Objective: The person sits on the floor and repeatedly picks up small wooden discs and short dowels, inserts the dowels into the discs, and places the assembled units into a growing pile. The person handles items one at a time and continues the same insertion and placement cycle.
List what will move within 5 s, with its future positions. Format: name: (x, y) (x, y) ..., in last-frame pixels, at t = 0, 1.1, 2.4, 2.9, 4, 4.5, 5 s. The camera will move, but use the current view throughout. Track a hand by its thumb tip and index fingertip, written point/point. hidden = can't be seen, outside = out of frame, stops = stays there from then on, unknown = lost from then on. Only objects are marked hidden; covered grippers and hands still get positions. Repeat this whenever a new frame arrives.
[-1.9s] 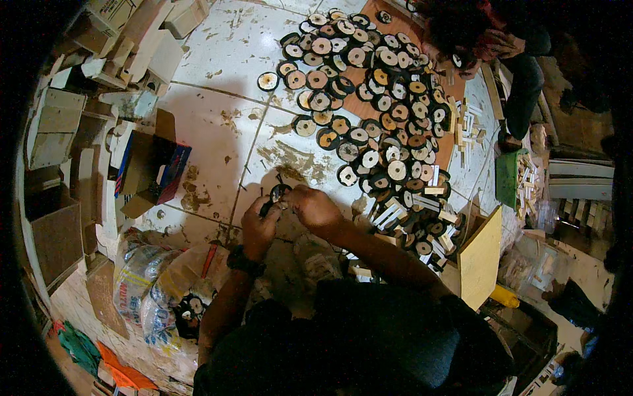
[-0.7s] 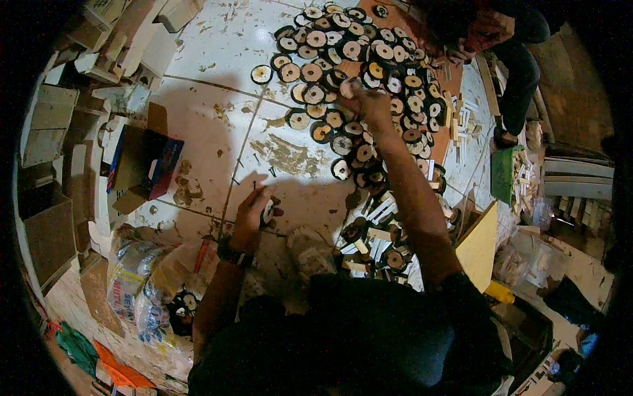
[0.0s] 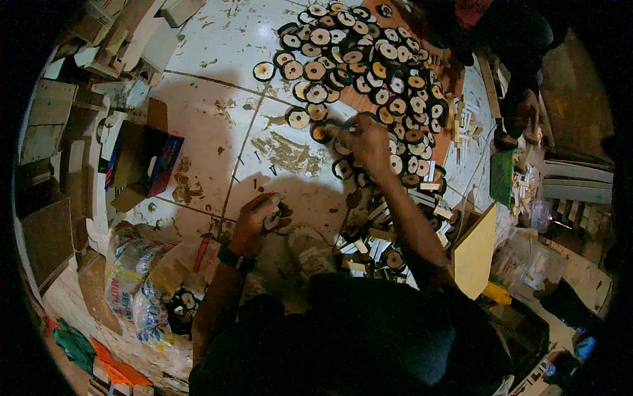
black-rimmed wooden wheel with axle pin: (272, 216) (271, 213) (261, 229) stops
black-rimmed brown wooden disc: (341, 132) (282, 199) (352, 92) hidden hidden hidden hidden
left hand: (272, 198)/(282, 197) (271, 200)/(273, 200) (267, 218)/(270, 215) (262, 215)/(266, 214) (270, 235)/(269, 215) (263, 220)/(268, 220) (264, 221)/(270, 218)
right hand: (339, 134)/(353, 124) (286, 196)/(281, 191) (362, 95)/(354, 95) (361, 72)/(366, 72) (368, 78)/(384, 62) (358, 148)/(365, 122) (363, 147)/(371, 132)

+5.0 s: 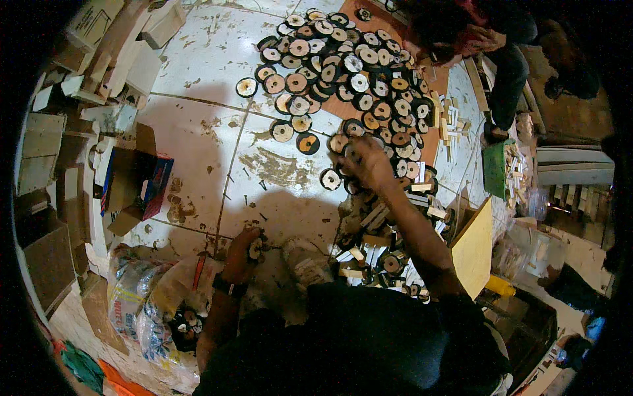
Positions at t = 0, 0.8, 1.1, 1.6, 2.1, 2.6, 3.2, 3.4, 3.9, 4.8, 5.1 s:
black-rimmed tan wooden disc: hidden hidden (351, 147) (351, 147) (351, 147) (351, 147) (349, 164) (348, 160) (289, 234) (273, 226) (275, 225)
left hand: (258, 236)/(264, 233) (252, 233)/(260, 234) (253, 235)/(259, 236) (253, 236)/(259, 237) (251, 239)/(256, 237) (252, 235)/(258, 236) (253, 235)/(259, 237) (253, 234)/(259, 237) (274, 235)/(277, 231) (268, 233)/(261, 221) (267, 230)/(264, 227)
right hand: (350, 155)/(357, 139) (337, 151)/(338, 131) (361, 118)/(369, 101) (384, 99)/(388, 92) (376, 103)/(383, 99) (349, 163)/(352, 143) (350, 175)/(351, 150) (347, 171)/(349, 154) (303, 224)/(303, 228) (292, 223)/(287, 213) (287, 223)/(280, 212)

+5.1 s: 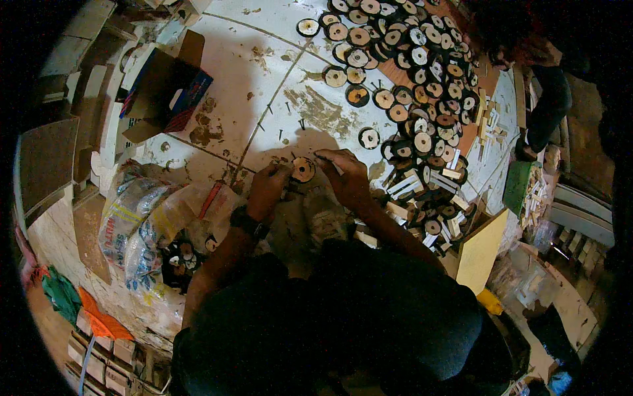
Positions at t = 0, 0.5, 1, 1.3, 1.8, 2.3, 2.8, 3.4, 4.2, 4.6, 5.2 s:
black-rimmed tan wooden disc: (303, 169) (299, 171) (405, 89) hidden hidden hidden hidden hidden hidden hidden hidden
black-rimmed white disc: (369, 138) (369, 138) (369, 138) (369, 138) (382, 125) (441, 67) hidden hidden hidden hidden hidden
black-rimmed tan wooden disc: (384, 98) (384, 98) (384, 98) (384, 98) (384, 98) (384, 98) (414, 89) (304, 170) (284, 169) (288, 177) (271, 167)
black-rimmed pale wooden disc: hidden hidden hidden hidden hidden hidden hidden (375, 85) (308, 154) (308, 160) (441, 71)
left hand: (293, 172)/(290, 170) (288, 169)/(286, 169) (280, 159)/(292, 168) (291, 170)/(295, 178) (290, 176)/(295, 180) (283, 174)/(288, 180) (281, 171)/(290, 179) (290, 164)/(300, 161) (296, 176)/(301, 164) (297, 175)/(296, 158) (283, 169)/(281, 159)
right hand: (319, 167)/(315, 155) (312, 182)/(301, 168) (395, 100)/(407, 88) (414, 96)/(428, 85) (382, 137)/(386, 113) (424, 80)/(437, 64) (402, 96)/(412, 76) (374, 96)/(376, 83) (319, 150)/(316, 138) (318, 171)/(312, 149) (431, 77)/(445, 71)

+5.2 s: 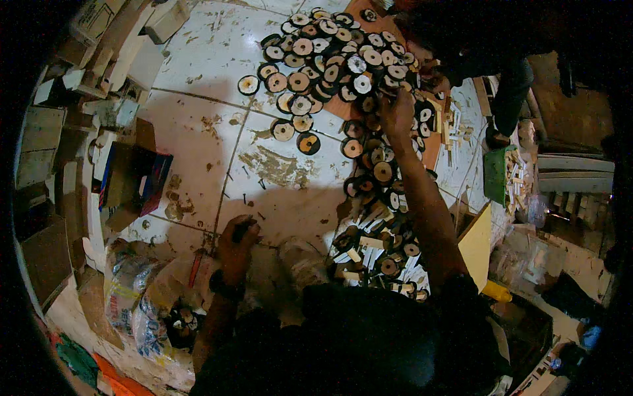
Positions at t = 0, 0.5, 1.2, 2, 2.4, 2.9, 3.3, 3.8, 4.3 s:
black-rimmed wooden wheel with axle pin: hidden (259, 246) (260, 245) hidden hidden hidden (260, 233) (253, 242) (250, 238)
black-rimmed tan wooden disc: (242, 231) (249, 234) (250, 235) (256, 240) (251, 239) (257, 238) (275, 211) hidden hidden
black-rimmed white disc: hidden hidden hidden (333, 131) (256, 229) (256, 231) (314, 159) (314, 159) (273, 179)
left hand: (254, 230)/(251, 220) (259, 230)/(262, 228) (259, 232)/(264, 228) (245, 230)/(259, 225) (237, 219)/(259, 219) (243, 224)/(264, 224) (255, 216)/(268, 213) (247, 226)/(258, 224) (246, 221)/(255, 219)
right hand: (380, 101)/(392, 91) (350, 135)/(357, 116) (382, 75)/(397, 65) (329, 128)/(330, 122) (276, 206)/(274, 196) (259, 241)/(254, 227) (281, 222)/(278, 208) (394, 76)/(403, 75) (279, 193)/(273, 169)

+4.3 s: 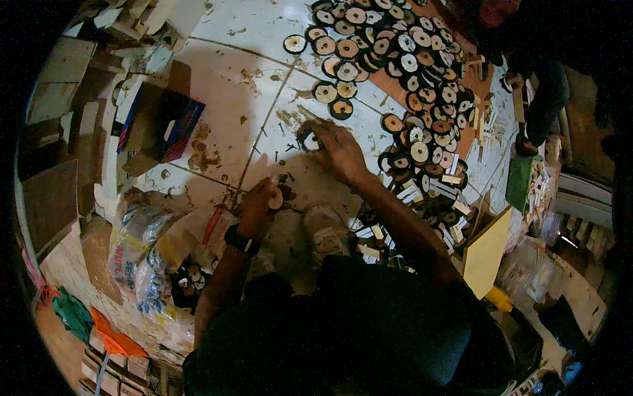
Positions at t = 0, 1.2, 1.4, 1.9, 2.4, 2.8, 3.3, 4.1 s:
black-rimmed wooden wheel with axle pin: (275, 199) (268, 198) (266, 198) (262, 186) (264, 188) (267, 197) (266, 197) hidden
black-rimmed white disc: (311, 140) (275, 179) (271, 178) (274, 175) (281, 174) (353, 102) hidden hidden
black-rimmed cream wooden disc: hidden hidden hidden hidden hidden hidden (394, 95) (275, 182)
left hand: (273, 180)/(282, 180) (272, 185)/(272, 179) (271, 185)/(269, 179) (278, 186)/(271, 176) (278, 187)/(276, 178) (271, 191)/(270, 173) (267, 193)/(268, 176) (265, 181)/(273, 174)
right hand: (311, 157)/(309, 131) (294, 159)/(288, 149) (296, 161)/(292, 151) (287, 178)/(286, 171) (281, 174)/(284, 166) (360, 103)/(366, 97) (385, 91)/(390, 88) (291, 174)/(285, 165)

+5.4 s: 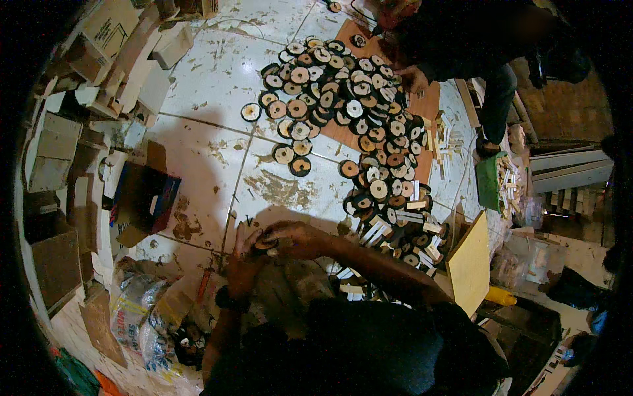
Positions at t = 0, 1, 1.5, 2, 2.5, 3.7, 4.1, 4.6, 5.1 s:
black-rimmed wooden wheel with axle pin: (270, 249) (252, 252) hidden hidden hidden hidden hidden hidden hidden
black-rimmed cream wooden disc: (265, 241) (363, 87) hidden hidden hidden hidden hidden hidden hidden
black-rimmed yellowish wooden disc: hidden hidden hidden hidden hidden hidden (211, 316) (249, 256) (272, 232)
left hand: (270, 255)/(244, 219) (254, 258)/(235, 231) (249, 256)/(235, 234) (246, 259)/(231, 239) (245, 253)/(237, 240) (206, 329)/(197, 323) (209, 318)/(202, 304) (228, 252)/(247, 239) (242, 246)/(260, 240)
right hand: (272, 253)/(261, 241) (358, 99)/(364, 80) (362, 100)/(367, 79) (331, 89)/(346, 70) (309, 176)/(308, 164) (263, 241)/(257, 235) (281, 229)/(277, 230) (261, 262)/(258, 258) (285, 223)/(288, 215)

